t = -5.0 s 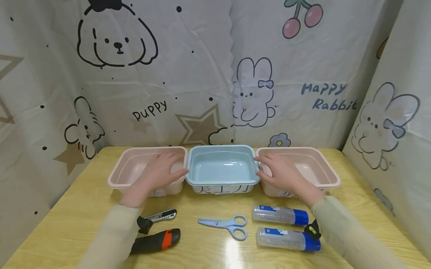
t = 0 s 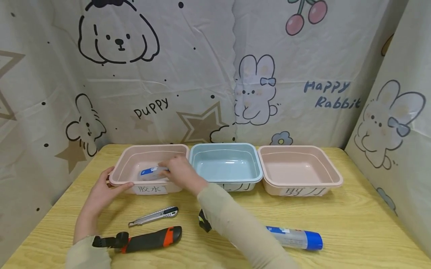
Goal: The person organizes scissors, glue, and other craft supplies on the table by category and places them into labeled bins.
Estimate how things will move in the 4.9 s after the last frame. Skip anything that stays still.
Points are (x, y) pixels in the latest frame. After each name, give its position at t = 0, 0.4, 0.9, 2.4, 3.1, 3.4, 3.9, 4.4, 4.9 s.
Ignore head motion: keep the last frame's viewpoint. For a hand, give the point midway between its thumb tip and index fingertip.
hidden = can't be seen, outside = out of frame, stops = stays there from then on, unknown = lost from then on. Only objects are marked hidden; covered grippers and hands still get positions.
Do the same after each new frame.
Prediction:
clear glue bottle with blue cap: (159, 173) (158, 175) (154, 180) stops
clear glue bottle with blue cap: (290, 238) (290, 238) (290, 238) (290, 238) (290, 238) (290, 238) (288, 238) (283, 235) (257, 219)
right hand: (160, 168) (159, 172) (164, 170) (233, 197) (255, 220) (265, 230) (278, 238) (274, 235) (251, 217)

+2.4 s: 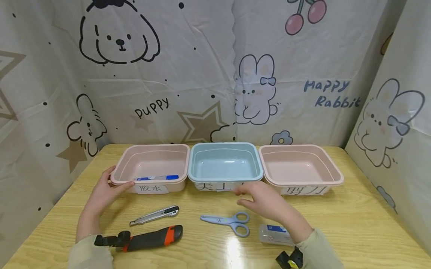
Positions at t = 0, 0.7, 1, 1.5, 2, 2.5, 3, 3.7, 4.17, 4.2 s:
clear glue bottle with blue cap: (286, 237) (286, 237) (286, 237) (289, 236) (283, 233) (258, 217) (228, 201) (186, 187) (176, 177) (175, 176)
right hand: (233, 195) (255, 219) (265, 229) (279, 237) (275, 234) (252, 215) (225, 200) (187, 186) (179, 176) (178, 175)

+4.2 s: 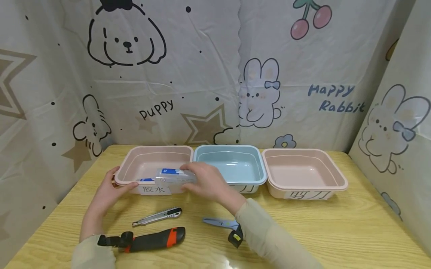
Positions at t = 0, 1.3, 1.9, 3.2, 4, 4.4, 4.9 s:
clear glue bottle with blue cap: (178, 177) (160, 164) (163, 168) (164, 175) stops
right hand: (182, 176) (160, 162) (164, 166) (171, 172) (193, 177) (207, 183) (236, 178)

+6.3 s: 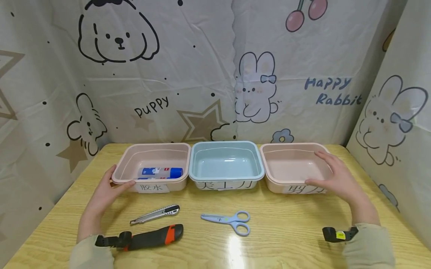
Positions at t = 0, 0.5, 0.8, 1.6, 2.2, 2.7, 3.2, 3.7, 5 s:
slim silver utility knife: (156, 214) (156, 214) (156, 214) (156, 214) (156, 214) (156, 214) (157, 211) (169, 198) (213, 167)
left hand: (127, 171) (126, 171) (127, 171) (136, 177) (154, 206) (158, 215) (159, 211) (169, 198) (211, 167)
right hand: (308, 164) (322, 165) (323, 166) (326, 168) (327, 170) stops

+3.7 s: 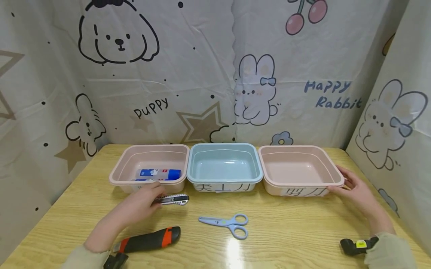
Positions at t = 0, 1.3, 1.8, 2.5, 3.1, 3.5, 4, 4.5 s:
slim silver utility knife: (166, 200) (211, 169) (217, 169) (218, 167) (219, 171) stops
left hand: (166, 200) (209, 168) (214, 168) (218, 165) (216, 164) (204, 167) (186, 176) (171, 190)

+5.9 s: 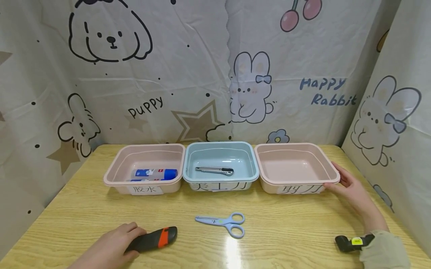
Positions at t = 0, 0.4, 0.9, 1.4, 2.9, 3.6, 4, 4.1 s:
black and orange utility knife: (143, 242) (152, 230) (177, 214) (196, 196) (221, 166) (218, 171) (219, 175) (219, 175)
left hand: (146, 243) (154, 229) (175, 211) (190, 194) (218, 165) (215, 168) stops

